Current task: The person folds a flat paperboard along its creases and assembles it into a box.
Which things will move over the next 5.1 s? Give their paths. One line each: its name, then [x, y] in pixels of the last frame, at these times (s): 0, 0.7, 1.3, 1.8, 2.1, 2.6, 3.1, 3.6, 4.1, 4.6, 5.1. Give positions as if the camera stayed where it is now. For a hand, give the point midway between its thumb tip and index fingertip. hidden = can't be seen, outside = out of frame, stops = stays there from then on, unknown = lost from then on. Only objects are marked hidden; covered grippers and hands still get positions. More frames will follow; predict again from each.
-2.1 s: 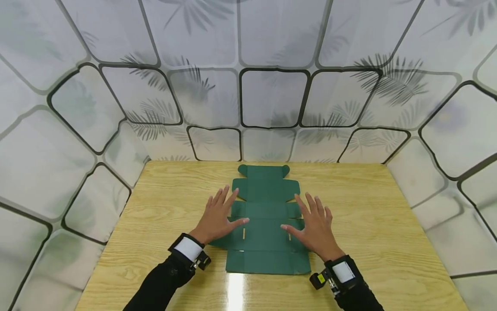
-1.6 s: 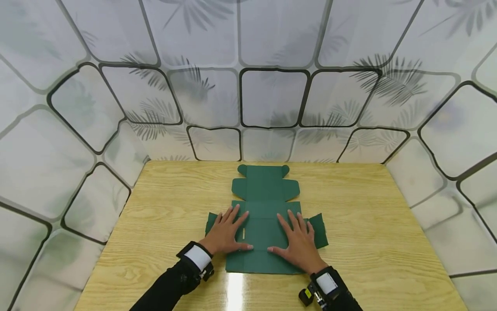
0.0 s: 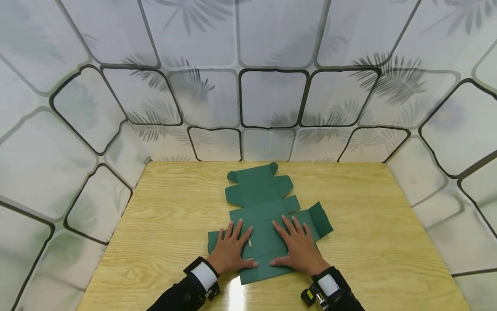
right hand: [273, 241] [276, 244] [273, 247] [274, 248] [276, 248] [277, 247] [285, 242] [281, 245] [285, 240] [283, 242] [286, 238]

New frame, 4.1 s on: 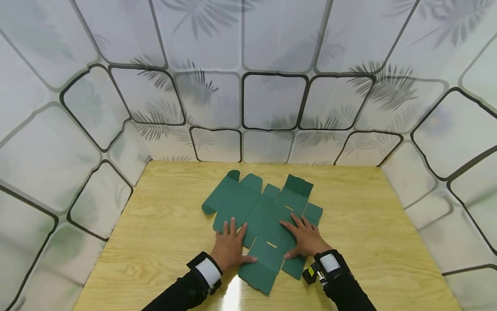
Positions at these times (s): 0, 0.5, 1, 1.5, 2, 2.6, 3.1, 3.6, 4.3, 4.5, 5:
left hand: [250, 241] [253, 243] [256, 248] [237, 226] [233, 229] [237, 231] [242, 234] [237, 228] [240, 235] [240, 235] [242, 239]
right hand: [283, 239] [282, 241] [284, 237] [289, 237] [291, 234] [280, 234] [284, 232] [284, 231] [286, 229] [284, 229] [281, 230]

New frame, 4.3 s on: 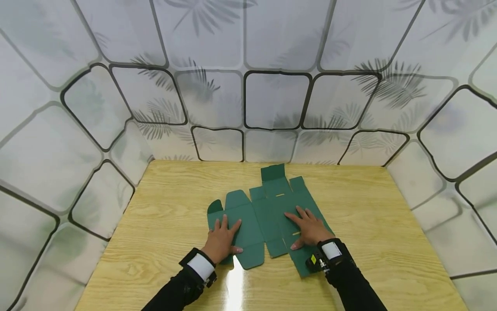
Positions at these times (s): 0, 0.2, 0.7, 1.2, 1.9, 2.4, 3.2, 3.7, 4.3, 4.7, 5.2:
green paperboard box blank: [271, 221] [272, 221] [271, 223] [270, 221] [271, 223] [271, 224] [271, 227] [270, 227] [268, 229] stops
left hand: [242, 235] [241, 236] [244, 240] [243, 243] [241, 237] [245, 243] [255, 252] [244, 246] [250, 244] [251, 246] [255, 249]
right hand: [288, 230] [286, 230] [283, 231] [284, 228] [284, 226] [281, 224] [280, 224] [281, 223] [280, 222] [278, 223] [280, 230]

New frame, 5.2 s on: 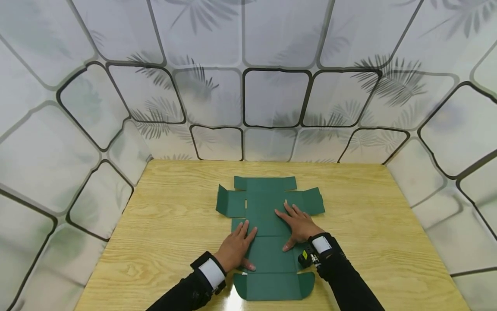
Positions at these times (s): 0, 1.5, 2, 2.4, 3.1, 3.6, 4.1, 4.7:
left hand: [256, 249] [255, 245] [254, 204] [250, 186] [266, 195] [265, 197] [250, 214] [247, 225]
right hand: [280, 229] [280, 203] [279, 208] stops

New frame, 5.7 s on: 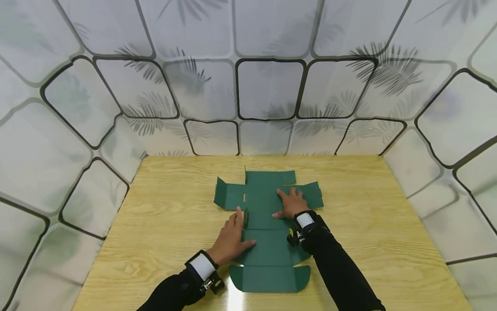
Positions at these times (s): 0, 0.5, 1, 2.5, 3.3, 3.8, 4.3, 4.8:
left hand: [247, 225] [239, 230] [239, 230] [237, 230] [238, 230] [238, 230] [237, 210] [235, 198]
right hand: [276, 202] [275, 202] [276, 197] [273, 181] [277, 185] [275, 192] stops

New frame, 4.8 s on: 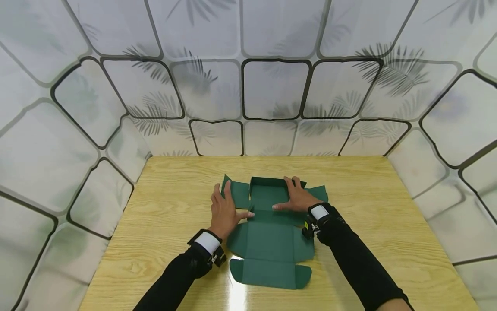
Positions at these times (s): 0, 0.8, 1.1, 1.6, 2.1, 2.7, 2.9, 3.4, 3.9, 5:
green paperboard box blank: [273, 227] [268, 222] [269, 220] [269, 218] [269, 219] [267, 222] [267, 221] [269, 217] [268, 218] [269, 221]
left hand: [241, 197] [236, 185] [236, 183] [236, 182] [235, 185] [233, 186] [235, 186] [238, 183] [246, 184] [255, 191]

